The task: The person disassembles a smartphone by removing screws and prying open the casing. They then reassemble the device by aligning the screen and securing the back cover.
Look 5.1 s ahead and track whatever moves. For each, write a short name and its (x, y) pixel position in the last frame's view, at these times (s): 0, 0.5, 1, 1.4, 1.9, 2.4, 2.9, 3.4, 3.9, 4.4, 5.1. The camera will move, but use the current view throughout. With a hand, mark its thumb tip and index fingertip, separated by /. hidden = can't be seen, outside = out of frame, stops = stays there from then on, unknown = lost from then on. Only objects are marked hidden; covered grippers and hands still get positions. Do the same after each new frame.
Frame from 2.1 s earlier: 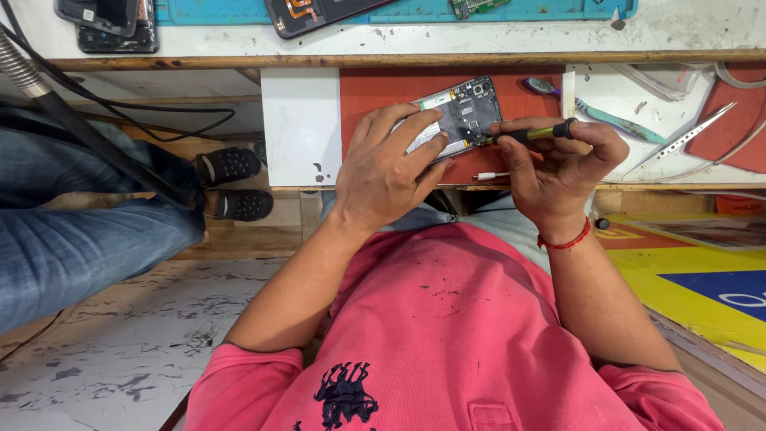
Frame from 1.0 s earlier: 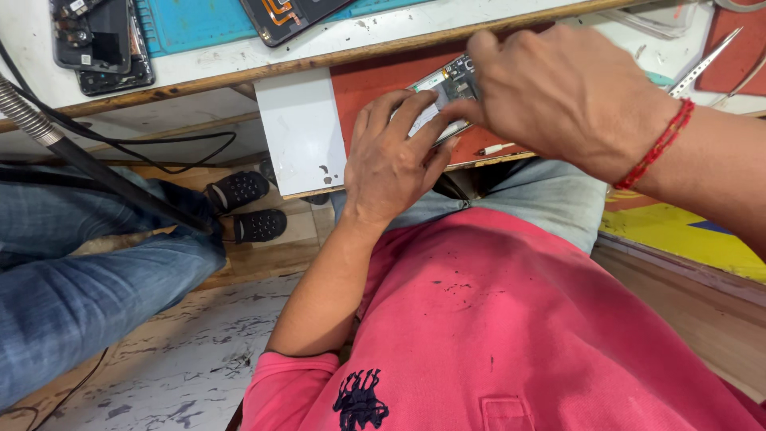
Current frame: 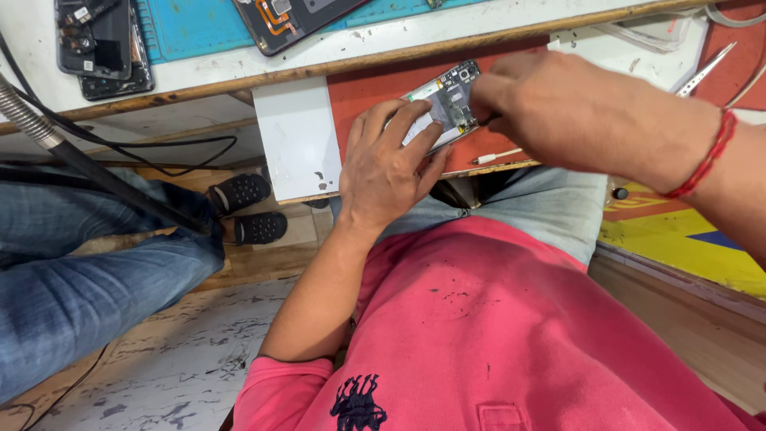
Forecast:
black and yellow precision screwdriver: (483, 122) hidden hidden hidden (474, 115) (495, 111) (519, 106) (542, 118) (577, 98) (566, 71) (559, 107)
left hand: (448, 149)/(438, 127) (448, 151)/(438, 129) (447, 143)/(436, 119) (437, 145)/(426, 123) (442, 141)/(431, 124) (443, 144)/(434, 119) (450, 149)/(441, 124) (467, 134)/(465, 121) outside (452, 162)/(413, 89) (449, 162)/(423, 98)
right hand: (489, 127)/(480, 113) (468, 128)/(495, 99) (482, 123)/(497, 101) (479, 119)/(478, 100) (485, 107)/(510, 63) (480, 121)/(485, 85) (511, 117)/(527, 86) (544, 122)/(569, 102) (584, 98)/(631, 67) (568, 75)/(635, 46) (539, 110)/(604, 97)

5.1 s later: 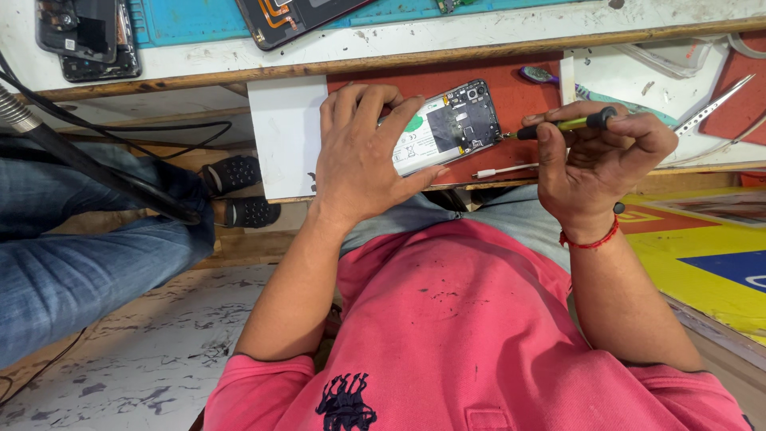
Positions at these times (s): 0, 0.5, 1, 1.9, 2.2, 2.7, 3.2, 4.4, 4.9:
black and yellow precision screwdriver: (558, 126) (507, 140) (519, 135) (541, 126) (518, 137) (503, 141) (515, 130) hidden (555, 116)
left hand: (440, 169)/(419, 101) (439, 173)/(420, 103) (434, 178)/(417, 109) (437, 180)/(413, 111) (437, 178)/(415, 110) (437, 177)/(416, 108) (439, 174)/(419, 103) (460, 177)/(447, 119) (492, 147)/(487, 133)
right hand: (538, 125)/(605, 121) (530, 153)/(534, 142) (539, 159)/(514, 149) (521, 146)/(561, 126) (525, 155)/(534, 126) (522, 154)/(523, 134) (518, 137)/(533, 107) (516, 127)/(528, 101) (553, 128)/(584, 98)

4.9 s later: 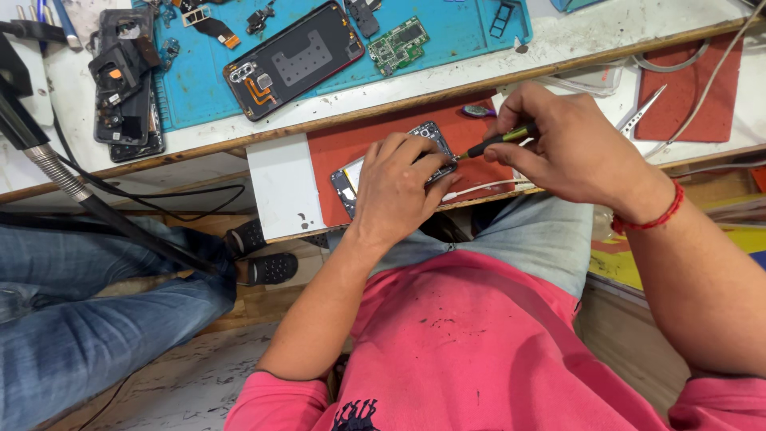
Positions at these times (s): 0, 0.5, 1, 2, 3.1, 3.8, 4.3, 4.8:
opened smartphone with exposed battery: (395, 169) (396, 173) (396, 173) (396, 173) (381, 179) (367, 186) (359, 185) (370, 179)
black and yellow precision screwdriver: (493, 142) (498, 145) (485, 144) (448, 155) (461, 156) (450, 150) (446, 156) (442, 163)
left hand: (451, 175)/(444, 164) (296, 71)/(299, 60) (288, 65)/(292, 61) (379, 133)/(372, 111) (471, 166)/(461, 147) (452, 159)/(443, 146) (455, 170)/(458, 155) (451, 175)/(451, 148)
right hand: (495, 152)/(512, 125) (497, 150)/(511, 137) (484, 147)/(494, 134) (431, 184)/(431, 115) (430, 209)/(422, 75) (428, 206)/(416, 89) (412, 155)/(414, 89) (454, 140)/(483, 126)

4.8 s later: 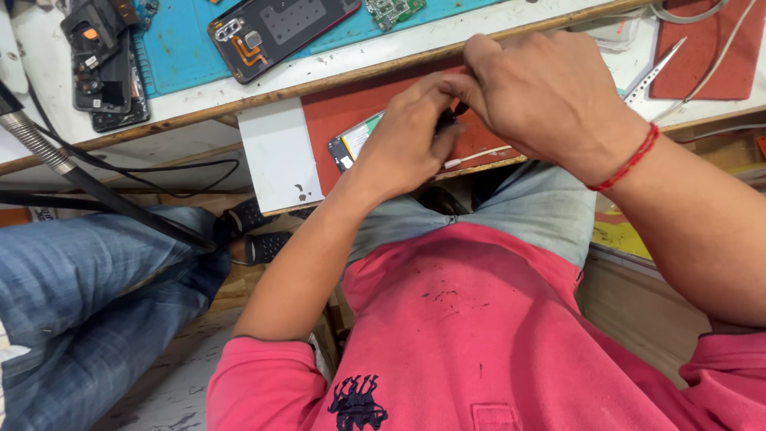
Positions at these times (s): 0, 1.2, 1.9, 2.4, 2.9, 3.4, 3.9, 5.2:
opened smartphone with exposed battery: (371, 136) (397, 129) (393, 134) (390, 139) (390, 139) (402, 139) (405, 141) (396, 136)
black and yellow precision screwdriver: (450, 114) (470, 102) (514, 108) (532, 100) (534, 103) (523, 81) (500, 96) (454, 105)
left hand: (460, 128)/(460, 96) (450, 140)/(441, 117) (454, 138)/(445, 117) (270, 15)/(267, 3) (280, 69)/(273, 60) (433, 171)/(399, 107) (427, 173)/(401, 110) (427, 175)/(395, 110)
right hand: (463, 87)/(495, 71) (472, 108)/(486, 84) (516, 109)/(526, 93) (527, 108)/(564, 93) (543, 105)/(584, 77) (516, 74)/(580, 47) (489, 99)/(537, 84) (464, 111)/(472, 93)

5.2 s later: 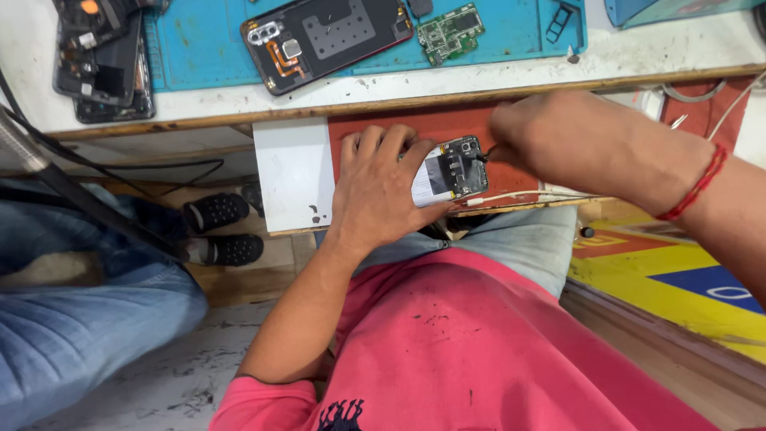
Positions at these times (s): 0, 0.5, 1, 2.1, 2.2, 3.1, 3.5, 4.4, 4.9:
black and yellow precision screwdriver: (492, 152) (506, 138) (498, 143) (492, 158) (501, 151) (546, 148) (552, 160) (576, 147) (513, 149)
left hand: (454, 214)/(430, 147) (451, 212)/(435, 149) (451, 211)/(436, 150) (451, 213)/(433, 150) (449, 213)/(436, 150) (475, 198)/(456, 145) (484, 169)/(477, 165) (379, 143)/(377, 143) (452, 204)/(436, 158)
right hand: (502, 159)/(510, 144) (498, 154)/(524, 127) (511, 155)/(522, 137) (502, 151)/(516, 140) (501, 161)/(495, 147) (539, 156)/(555, 133) (553, 163)/(576, 151) (572, 148)/(626, 123) (498, 154)/(552, 144)

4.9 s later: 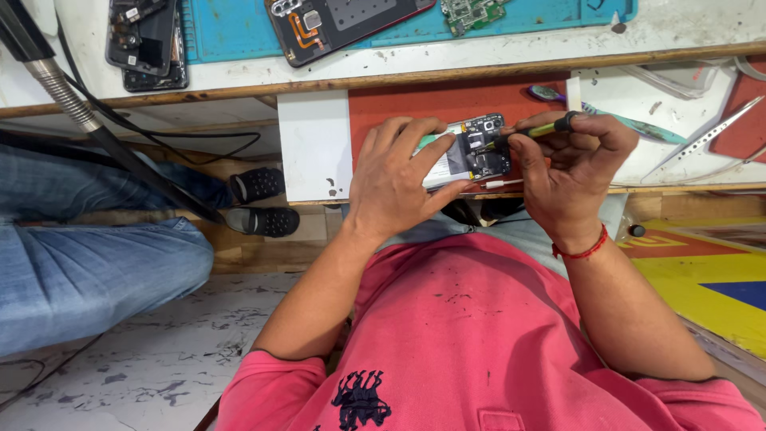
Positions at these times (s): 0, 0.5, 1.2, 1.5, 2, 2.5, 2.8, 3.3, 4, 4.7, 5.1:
opened smartphone with exposed battery: (444, 153) (452, 151) (458, 145) (474, 153) (470, 139) (469, 150) (468, 151) (467, 152) (457, 142) stops
black and yellow precision screwdriver: (533, 132) (532, 127) (502, 118) hidden hidden hidden (508, 120) (510, 123) (513, 127) (588, 114) (591, 121)
left hand: (463, 186)/(449, 137) (465, 184)/(451, 134) (464, 183)/(453, 128) (477, 193)/(460, 147) (472, 179)/(453, 135) (479, 192)/(463, 145) (476, 186)/(460, 143) (488, 194)/(466, 139) (479, 169)/(468, 127) (398, 42)/(381, 44) outside
right hand: (517, 137)/(574, 127) (515, 135)/(571, 116) (508, 135)/(518, 107) (513, 143)/(529, 120) (520, 121)/(523, 104) (514, 138)/(514, 112) (513, 131)/(513, 104) (507, 135)/(504, 119) (516, 142)/(513, 119) (580, 122)/(607, 118) (585, 126)/(618, 120)

